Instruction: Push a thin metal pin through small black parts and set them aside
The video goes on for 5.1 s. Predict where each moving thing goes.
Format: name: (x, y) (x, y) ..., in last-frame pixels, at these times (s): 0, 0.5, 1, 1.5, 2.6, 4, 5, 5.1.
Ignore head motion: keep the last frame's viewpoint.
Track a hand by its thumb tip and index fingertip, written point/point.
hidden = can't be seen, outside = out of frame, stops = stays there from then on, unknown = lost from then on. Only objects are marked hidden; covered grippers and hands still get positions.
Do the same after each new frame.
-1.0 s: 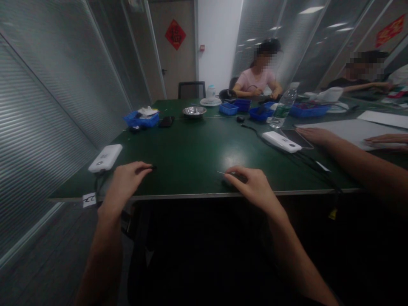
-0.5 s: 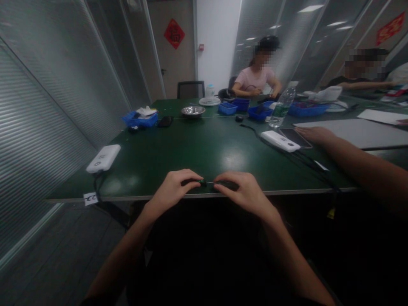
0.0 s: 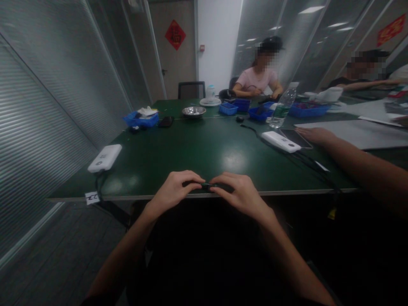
small black part: (205, 185) (205, 184) (204, 184) (202, 184) (122, 169) (206, 185) (204, 180) (204, 180)
thin metal pin tool with dark green handle: (215, 185) (213, 183) (211, 182) (209, 179) (243, 174) (220, 184) (212, 175) (210, 173)
left hand: (201, 187)/(205, 184) (201, 186)/(207, 183) (201, 186)/(209, 183) (201, 187)/(205, 184) (121, 170)/(118, 165) (204, 184)/(209, 183) (203, 185)/(205, 181) (203, 184)/(205, 181)
right hand: (213, 189)/(211, 186) (212, 183)/(210, 185) (209, 183)/(207, 185) (205, 180)/(205, 180) (243, 175)/(241, 177) (219, 189)/(215, 186) (210, 178)/(207, 181) (209, 175)/(207, 178)

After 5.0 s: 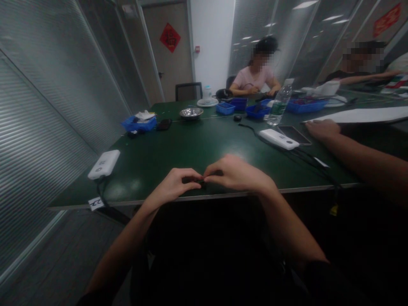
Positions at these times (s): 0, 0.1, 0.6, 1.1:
small black part: (202, 182) (202, 182) (190, 176) (135, 168)
thin metal pin tool with dark green handle: (209, 177) (208, 174) (207, 163) (260, 160)
left hand: (201, 187)/(204, 183) (201, 186)/(204, 182) (187, 177)/(192, 173) (133, 170)/(135, 167)
right hand: (207, 179)/(205, 182) (206, 177)/(204, 180) (206, 166)/(203, 162) (258, 163)/(257, 160)

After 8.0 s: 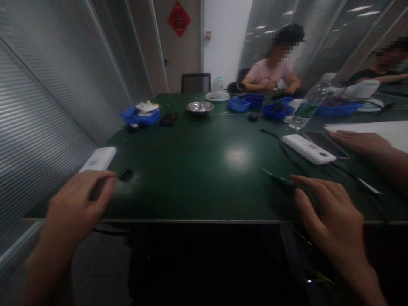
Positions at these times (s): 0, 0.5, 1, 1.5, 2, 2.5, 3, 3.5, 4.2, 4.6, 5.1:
small black part: (126, 175) (159, 177) (207, 194) (208, 197) (209, 197) (143, 172) (130, 171) (131, 170) (134, 169) (133, 171) (118, 170)
thin metal pin tool with dark green handle: (280, 180) (266, 174) (232, 194) (228, 198) (227, 197) (240, 188) (258, 179) stops
right hand: (299, 199)/(290, 186) (266, 180)/(262, 174) (236, 199)/(228, 193) (231, 203)/(223, 198) (229, 201)/(222, 196) (241, 190)/(238, 187) (259, 182)/(255, 178) stops

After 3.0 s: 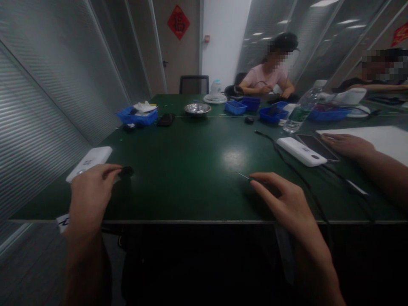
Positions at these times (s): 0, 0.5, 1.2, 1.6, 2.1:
small black part: (126, 172) (127, 170) (130, 170) (129, 172) (113, 170)
left hand: (117, 170)/(119, 168) (120, 170)/(125, 167) (126, 171)/(128, 168) (124, 173)/(129, 169) (103, 172)/(109, 169)

